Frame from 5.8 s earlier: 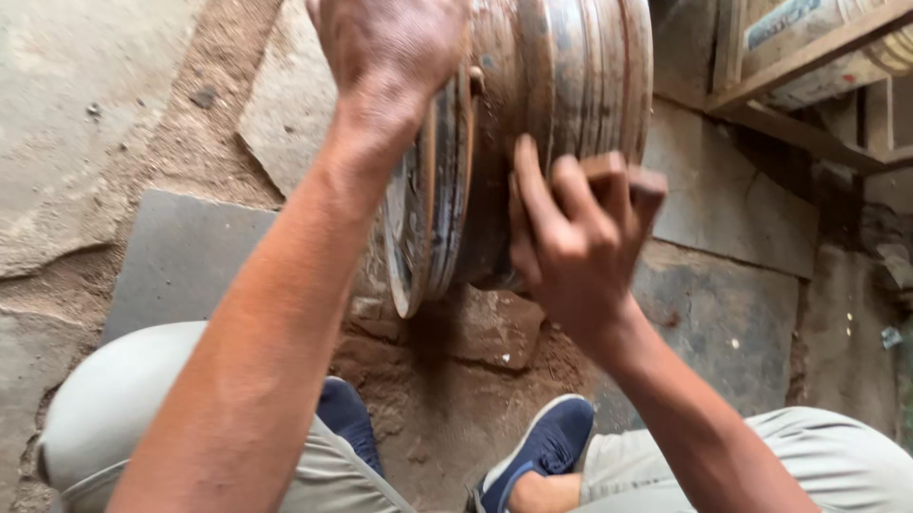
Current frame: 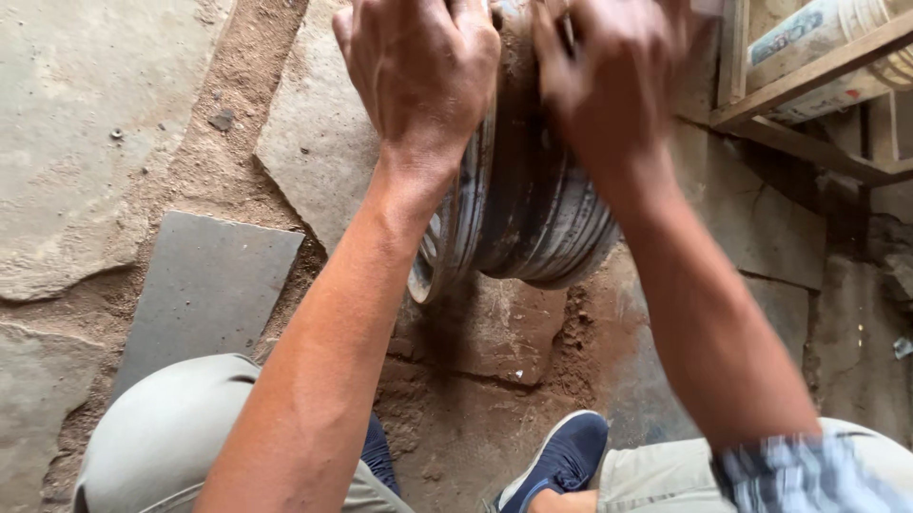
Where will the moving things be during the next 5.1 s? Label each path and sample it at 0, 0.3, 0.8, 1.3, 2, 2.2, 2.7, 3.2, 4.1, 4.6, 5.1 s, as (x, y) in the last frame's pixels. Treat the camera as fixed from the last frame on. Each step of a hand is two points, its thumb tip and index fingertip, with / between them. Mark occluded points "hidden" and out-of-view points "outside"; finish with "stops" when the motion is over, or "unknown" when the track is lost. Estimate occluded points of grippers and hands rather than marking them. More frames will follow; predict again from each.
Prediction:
rusty metal wheel rim: (521, 121) (522, 118) (514, 124) (529, 114) (526, 126) (527, 129) (541, 120) (532, 126) (532, 122) (519, 122) (528, 128)
small folded piece of brown sandpaper: hidden hidden hidden (501, 123) (504, 86) (516, 75) hidden hidden hidden hidden hidden
left hand: outside outside (446, 10)/(439, 8) outside/(442, 15) outside/(441, 6) outside/(444, 43) outside outside/(457, 19) outside outside/(435, 20) outside
right hand: (529, 27)/(549, 37) (546, 60)/(552, 64) (507, 84)/(519, 8) (486, 152)/(504, 99) (500, 139)/(519, 85) (527, 144)/(535, 90) (488, 152)/(520, 79) (490, 103)/(515, 39) (480, 170)/(520, 81) (507, 192)/(529, 138) (545, 150)/(557, 104)

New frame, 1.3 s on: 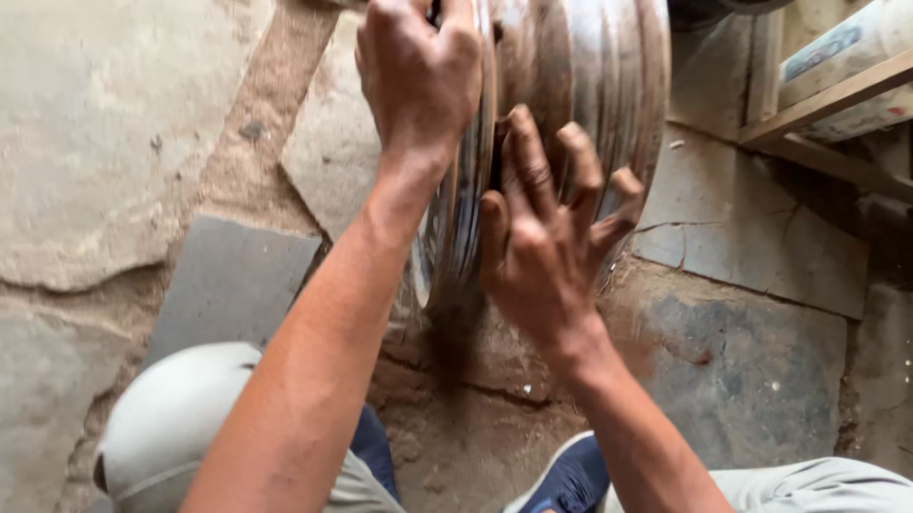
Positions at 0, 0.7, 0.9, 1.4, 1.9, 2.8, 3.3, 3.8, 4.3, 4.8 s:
small folded piece of brown sandpaper: (501, 135) (507, 101) (517, 90) hidden hidden hidden hidden hidden hidden (539, 102)
left hand: outside/(451, 33) outside/(447, 26) (446, 13)/(452, 59) (449, 1)/(459, 12) (450, 12)/(464, 37) outside/(432, 2) (448, 1)/(444, 38) (463, 13)/outside (450, 19)/(447, 8) (453, 83)/(435, 34)
right hand: (484, 163)/(506, 113) (501, 151)/(521, 100) (526, 157)/(535, 106) (487, 163)/(522, 95) (489, 116)/(519, 56) (477, 179)/(520, 97) (506, 201)/(529, 151) (545, 163)/(558, 119) (535, 169)/(543, 126) (538, 146)/(549, 101)

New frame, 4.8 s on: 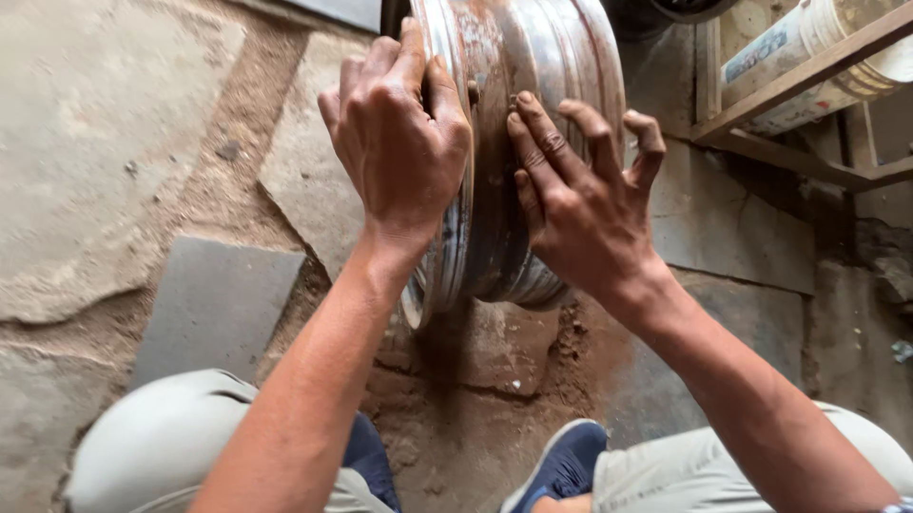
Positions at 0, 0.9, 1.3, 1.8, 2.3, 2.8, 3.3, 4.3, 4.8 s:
rusty metal wheel rim: (506, 145) (513, 161) (510, 164) (512, 170) (514, 171) (507, 168) (511, 175) (508, 165) (509, 164)
small folded piece of brown sandpaper: (514, 103) hidden hidden (536, 109) hidden hidden hidden hidden hidden
left hand: (427, 88)/(407, 41) (438, 87)/(412, 52) (434, 89)/(407, 46) (433, 87)/(412, 47) (428, 87)/(428, 70) (429, 86)/(427, 69) (439, 99)/(429, 80) (441, 105)/(415, 58) (437, 94)/(430, 79)
right hand: (515, 146)/(523, 102) (530, 151)/(516, 107) (536, 152)/(526, 107) (571, 191)/(566, 150) (546, 175)/(537, 138) (542, 168)/(521, 133) (541, 148)/(521, 116) (540, 114)/(522, 85) (538, 136)/(526, 105)

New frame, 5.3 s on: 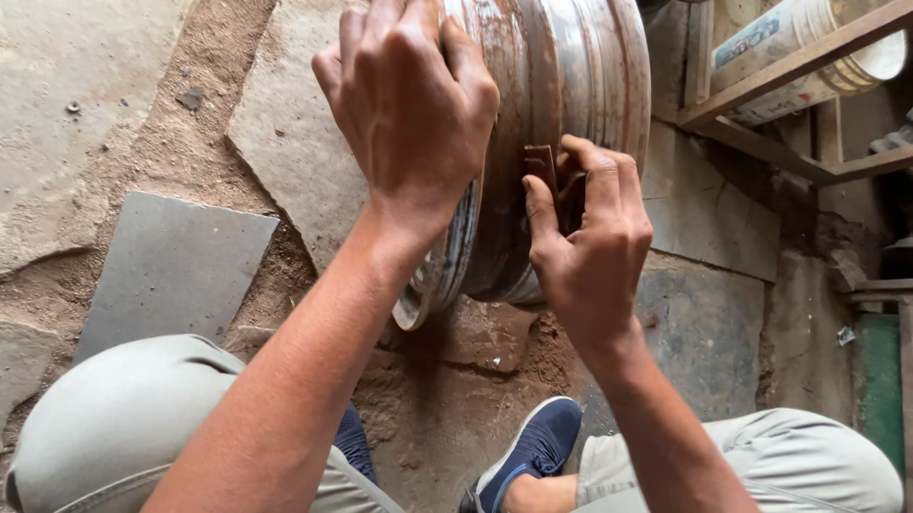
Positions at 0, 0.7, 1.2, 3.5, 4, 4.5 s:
rusty metal wheel rim: (516, 135) (522, 131) (516, 124) (509, 129) (517, 94) (511, 141)
small folded piece of brown sandpaper: (539, 165) (539, 124) (546, 104) (558, 128) outside hidden
left hand: (442, 27)/(437, 7) (450, 39)/(438, 10) (448, 60)/(418, 1) (436, 26)/outside (455, 125)/(411, 38) (463, 64)/outside
right hand: (535, 180)/(563, 153) (537, 148)/(567, 138) (537, 118)/(565, 118) (539, 107)/(569, 91) outside (529, 32)/outside

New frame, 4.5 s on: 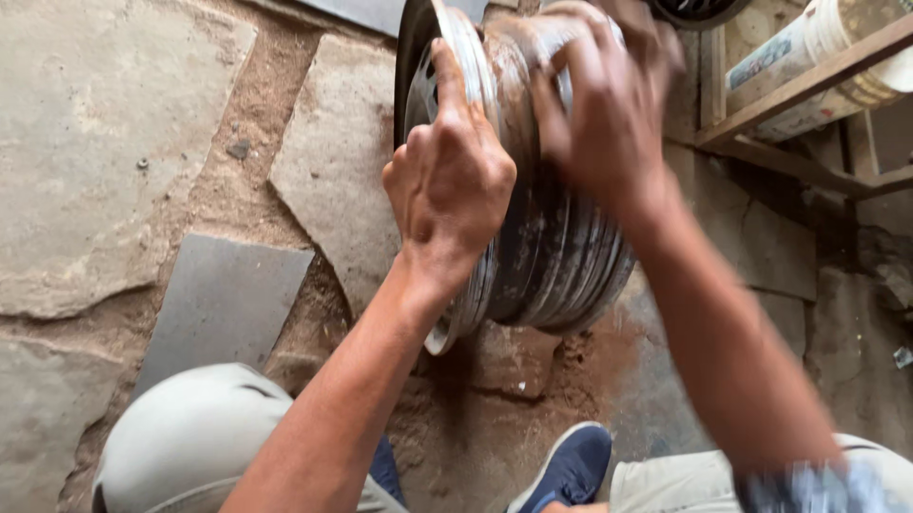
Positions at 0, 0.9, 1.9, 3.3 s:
left hand: (473, 106)/(426, 43) (451, 73)/(417, 12) (455, 74)/(422, 21) (451, 70)/(427, 20)
right hand: (531, 73)/(555, 40) (515, 43)/(540, 12) (521, 80)/(534, 49) (515, 41)/(541, 24)

